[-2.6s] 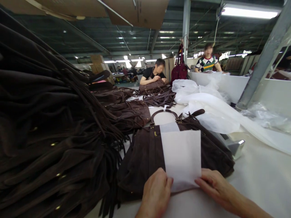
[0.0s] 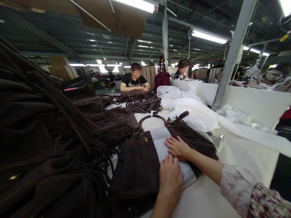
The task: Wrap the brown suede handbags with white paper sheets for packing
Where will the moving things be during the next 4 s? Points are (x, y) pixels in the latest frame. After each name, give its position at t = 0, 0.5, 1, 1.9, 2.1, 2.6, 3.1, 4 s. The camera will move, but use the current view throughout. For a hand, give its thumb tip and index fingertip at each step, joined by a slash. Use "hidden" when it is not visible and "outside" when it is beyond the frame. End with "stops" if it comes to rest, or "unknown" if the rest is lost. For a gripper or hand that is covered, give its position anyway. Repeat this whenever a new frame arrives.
piece of clear tape: hidden hidden (221, 130) (205, 148) (167, 138) (166, 134) stops
left hand: (178, 169)/(178, 159) (175, 163)/(174, 156) (174, 162)/(173, 156) (178, 171)/(175, 147) (178, 172)/(173, 147) (180, 174)/(174, 147) (177, 173)/(175, 146) (181, 174)/(175, 146)
right hand: (169, 151)/(165, 143) (204, 119)/(204, 123) (207, 125)/(211, 128) (204, 146)/(205, 149) (170, 136)/(171, 138) (167, 134)/(167, 135) (165, 135)/(166, 128) (167, 126)/(168, 124)

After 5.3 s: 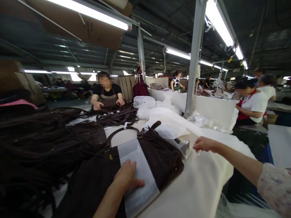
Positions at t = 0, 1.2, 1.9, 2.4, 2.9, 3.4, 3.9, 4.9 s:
white wrapping sheet: (138, 171) (125, 180) (125, 179) (125, 179) (126, 180) (128, 177) (132, 182) (143, 160)
brown suede handbag: (130, 177) (130, 177) (130, 177) (130, 177) (130, 177) (130, 177) (130, 177) (139, 170)
piece of clear tape: (198, 153) (125, 165) (122, 162) (125, 159) (127, 162) (127, 160) (123, 158) (123, 158)
left hand: (141, 184)/(135, 168) (148, 193)/(137, 172) (147, 194)/(137, 175) (148, 195)/(137, 175) (147, 194)/(137, 176) (147, 195)/(137, 175) (142, 196)/(134, 176) (151, 173)/(164, 165)
right hand: (194, 149)/(195, 150) (125, 162)/(125, 165) (121, 162)/(123, 162) (125, 155)/(126, 153) (123, 166)/(122, 153) (125, 162)/(121, 152) (151, 165)/(146, 161) (191, 187)/(182, 175)

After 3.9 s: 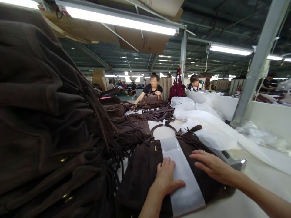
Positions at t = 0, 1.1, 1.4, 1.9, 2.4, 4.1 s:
white wrapping sheet: (180, 171) (198, 156) stops
brown suede handbag: (175, 173) (187, 162) (184, 156) (182, 159) (189, 164) (172, 180)
left hand: (184, 187)/(175, 165) (198, 171)/(210, 168) (203, 162)/(209, 166) (204, 156)/(211, 159) (231, 197)/(218, 163) (238, 207)/(229, 190)
right hand: (196, 162)/(189, 156) (253, 210)/(238, 190) (240, 168)/(228, 162) (198, 153)/(193, 150) unknown

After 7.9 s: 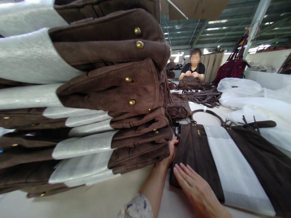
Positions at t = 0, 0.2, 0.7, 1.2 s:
right hand: (190, 185)/(174, 172) (197, 185)/(181, 168) (187, 191)/(173, 177) (188, 188)/(180, 189)

